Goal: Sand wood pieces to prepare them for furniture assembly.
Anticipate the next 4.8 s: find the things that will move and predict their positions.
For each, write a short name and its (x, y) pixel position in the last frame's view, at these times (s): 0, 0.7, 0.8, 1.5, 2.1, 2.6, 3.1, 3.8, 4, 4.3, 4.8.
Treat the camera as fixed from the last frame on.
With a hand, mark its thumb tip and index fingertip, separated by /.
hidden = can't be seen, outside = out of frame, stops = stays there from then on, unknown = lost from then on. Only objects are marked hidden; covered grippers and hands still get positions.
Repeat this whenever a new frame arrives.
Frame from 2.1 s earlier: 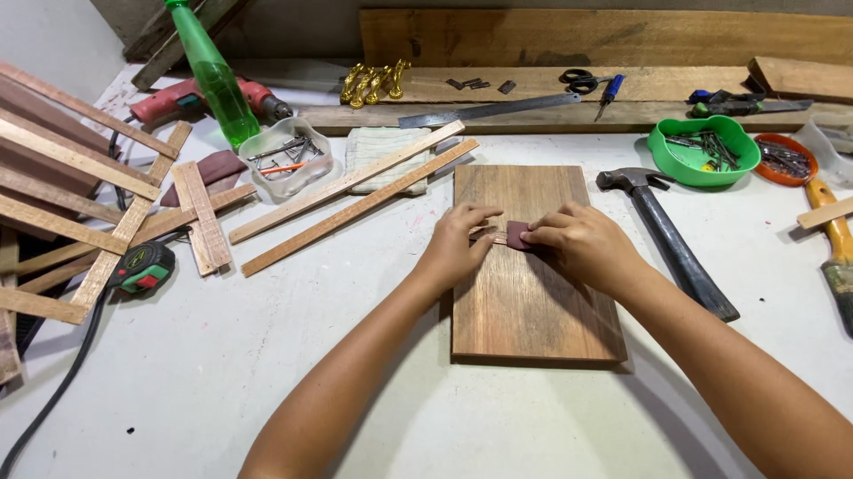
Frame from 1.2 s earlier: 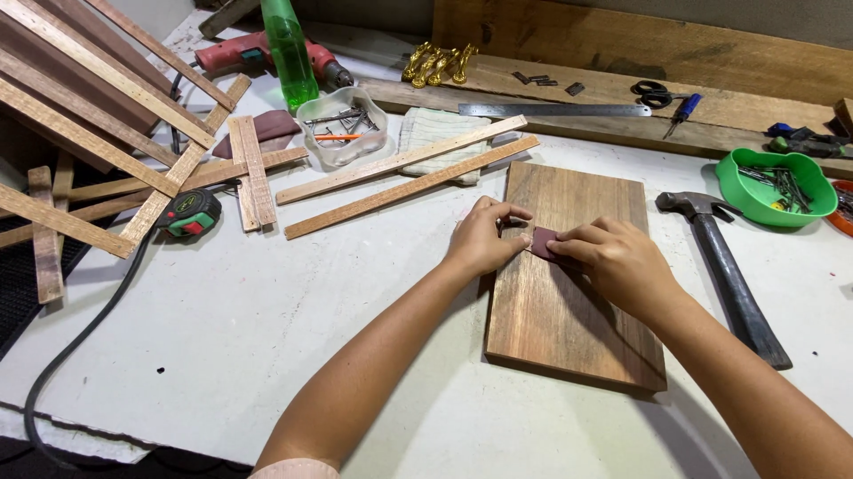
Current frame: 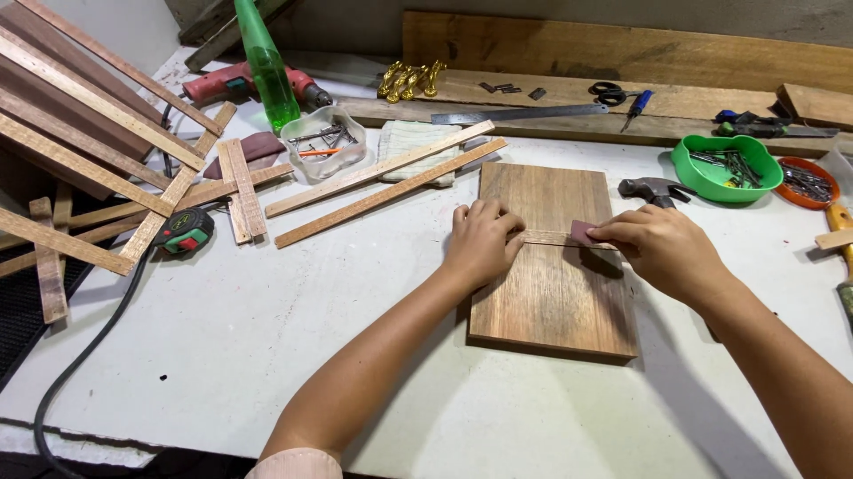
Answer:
folded maroon sandpaper: (585, 234) (596, 261) (591, 260) (609, 256) (588, 250) (530, 238) (524, 238) (534, 237) (496, 231) (489, 232) (593, 186)
short wood strip: (560, 239) (562, 253) (561, 253) (567, 254) (555, 248) (510, 240) (506, 241) (515, 241) (485, 235) (478, 231) (548, 253)
left hand: (522, 241)/(520, 230) (531, 251)/(531, 238) (532, 250)/(532, 241) (536, 252)/(526, 240) (531, 250)/(520, 238) (520, 237)/(522, 209) (478, 238)/(475, 230) (480, 236)/(473, 229) (480, 236)/(474, 229) (481, 242)/(474, 209) (591, 200)/(603, 172)
right hand: (612, 249)/(592, 233) (627, 276)/(605, 262) (623, 277)/(598, 260) (642, 268)/(616, 251) (616, 261)/(595, 249) (557, 248)/(539, 236) (547, 245)/(529, 237) (557, 245)/(539, 237) (519, 242)/(506, 230) (506, 239)/(494, 232) (620, 191)/(608, 178)

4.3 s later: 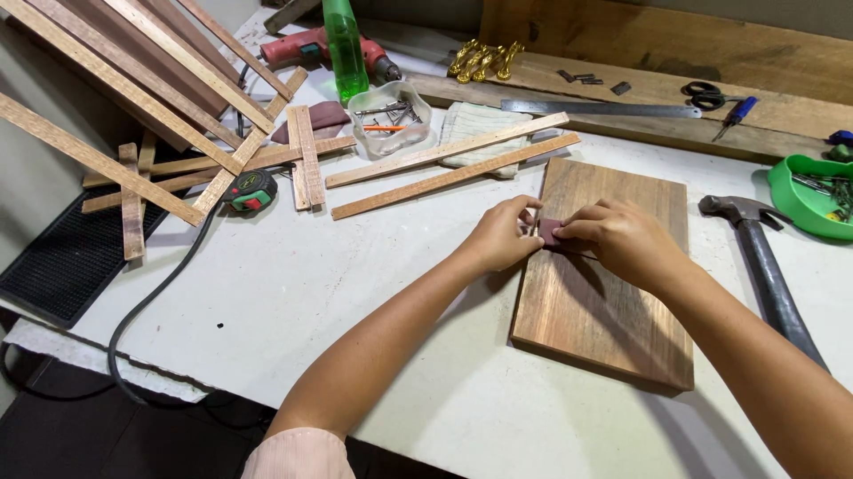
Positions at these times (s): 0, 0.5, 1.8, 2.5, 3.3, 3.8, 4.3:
folded maroon sandpaper: (552, 233) (680, 200) hidden (690, 162) stops
short wood strip: (537, 230) (617, 265) stops
long brown wood strip: (457, 176) (457, 176) (457, 176) (439, 169) (545, 202) (564, 214) (562, 197)
left hand: (543, 243)/(541, 207) (678, 215)/(697, 186) (638, 172)/(645, 155) (516, 163)/(518, 139) (630, 224)/(643, 207) (630, 213)/(629, 194) (519, 127)/(522, 98)
right hand: (572, 243)/(560, 235) (717, 210)/(705, 194) (662, 168)/(656, 147) (539, 153)/(535, 125) (668, 230)/(664, 210) (656, 225)/(657, 205) (545, 130)/(540, 102)

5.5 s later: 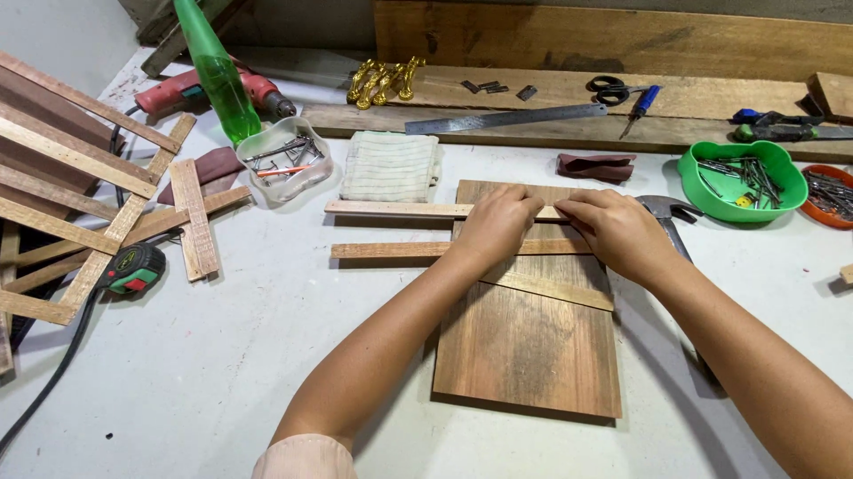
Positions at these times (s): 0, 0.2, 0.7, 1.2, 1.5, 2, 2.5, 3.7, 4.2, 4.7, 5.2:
long brown wood strip: (452, 249) (452, 249) (452, 249) (452, 249) (452, 249) (529, 268) (595, 278) (662, 276) (673, 282) (662, 274) (662, 274)
long pale wood strip: (460, 210) (468, 215) (544, 222) (595, 224) (633, 225) stops
left hand: (528, 218)/(540, 203) (544, 224)/(551, 211) (538, 229)/(545, 214) (522, 239)/(533, 224) (535, 234)/(540, 223) (538, 274)/(540, 256) (575, 285)/(579, 264) (517, 279)/(527, 261) (519, 290)/(526, 273) (475, 184)/(479, 169) (473, 131)/(467, 96)
right hand: (572, 224)/(562, 206) (583, 235)/(570, 209) (653, 231)/(633, 218) (599, 238)/(599, 226) (603, 243)/(605, 223) (588, 271)/(574, 255) (600, 288)/(595, 265) (586, 285)/(575, 264) (589, 289)/(581, 270) (541, 201)/(532, 186) (497, 127)/(500, 90)

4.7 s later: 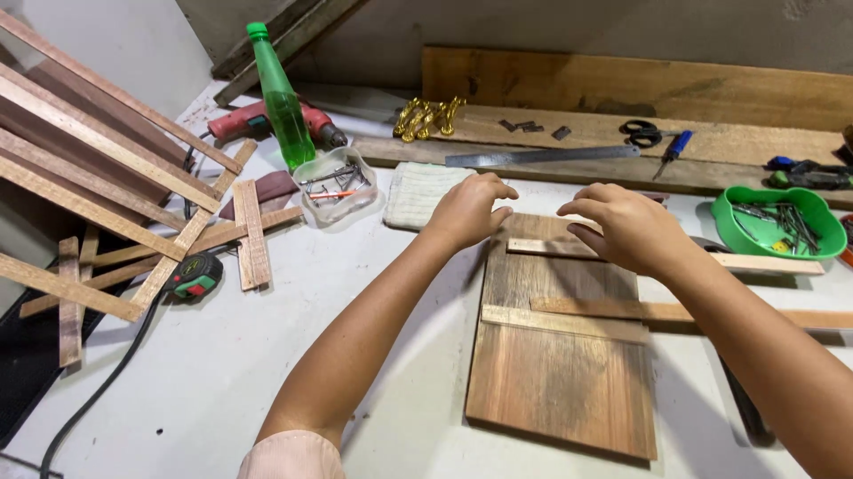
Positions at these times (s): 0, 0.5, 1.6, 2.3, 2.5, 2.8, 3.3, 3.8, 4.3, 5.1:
steel ruler: (542, 156) (536, 144) (572, 207) (591, 313) (577, 313) (560, 314) (552, 318) (531, 339) (530, 357) (522, 365)
left hand: (509, 212)/(513, 199) (506, 164)/(502, 132) (513, 190)/(523, 181) (512, 209)/(505, 176) (513, 206)/(512, 184) (518, 203)/(519, 181) (535, 214)/(530, 175) (526, 218)/(528, 197) (517, 238)/(516, 222) (514, 248)/(517, 234)
right hand: (573, 231)/(565, 217) (530, 161)/(533, 128) (583, 213)/(583, 205) (561, 326)/(564, 267) (569, 314)/(563, 291) (559, 314)/(547, 296) (560, 300)/(530, 307) (541, 320)/(528, 314) (533, 334)/(530, 279) (522, 337)/(528, 285)

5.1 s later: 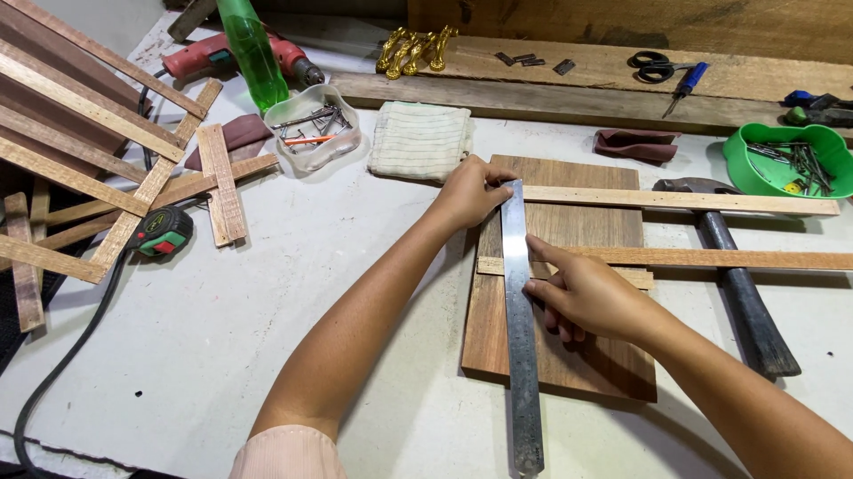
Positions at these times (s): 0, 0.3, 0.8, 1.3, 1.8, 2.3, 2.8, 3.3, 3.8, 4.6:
long brown wood strip: (704, 258) (704, 258) (704, 258) (701, 256) (692, 275) (689, 280) (687, 291) (675, 295) (676, 308) (677, 304)
right hand: (521, 287)/(528, 233) (549, 207)/(545, 184) (541, 218)/(541, 204) (577, 266)/(558, 243) (585, 302)/(555, 277) (582, 306)/(555, 283) (566, 303)/(544, 282) (553, 316)/(535, 300) (551, 313)/(527, 286) (556, 316)/(528, 288)

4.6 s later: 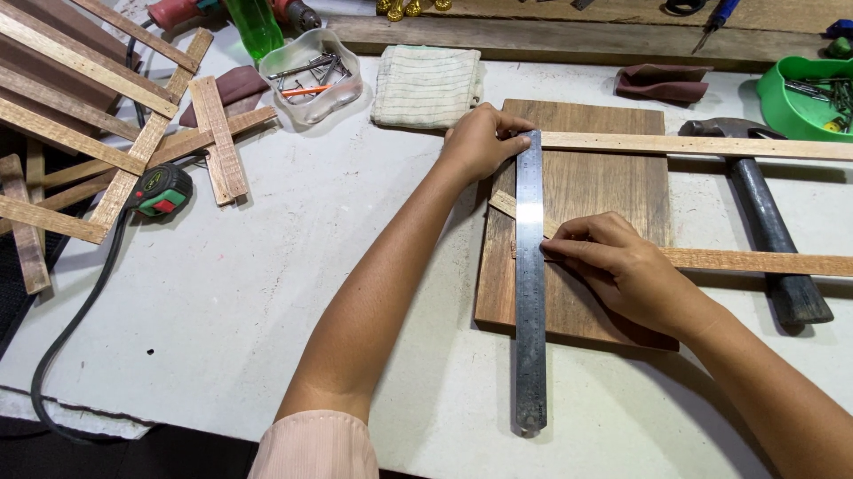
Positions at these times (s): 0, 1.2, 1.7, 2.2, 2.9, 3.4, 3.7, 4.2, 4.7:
short wood strip: (550, 229) (550, 229) (550, 229) (550, 229) (550, 229) (550, 229) (550, 229) (550, 229) (552, 210)
steel ruler: (530, 271) (529, 256) (532, 251) (531, 248) (528, 247) (523, 250) stops
left hand: (530, 146)/(533, 132) (531, 133)/(525, 121) (532, 129)/(524, 116) (526, 134)/(515, 100) (527, 265)/(523, 189) (517, 288)/(523, 198) (517, 288)/(520, 199) (516, 289)/(518, 203) (517, 289)/(515, 211)
right hand: (571, 275)/(543, 247) (560, 257)/(546, 233) (567, 270)/(549, 245) (564, 269)/(545, 243) (557, 266)/(542, 238) (555, 267)/(538, 241) (556, 268)/(538, 242) (556, 267)/(539, 239) (564, 225)/(567, 201)

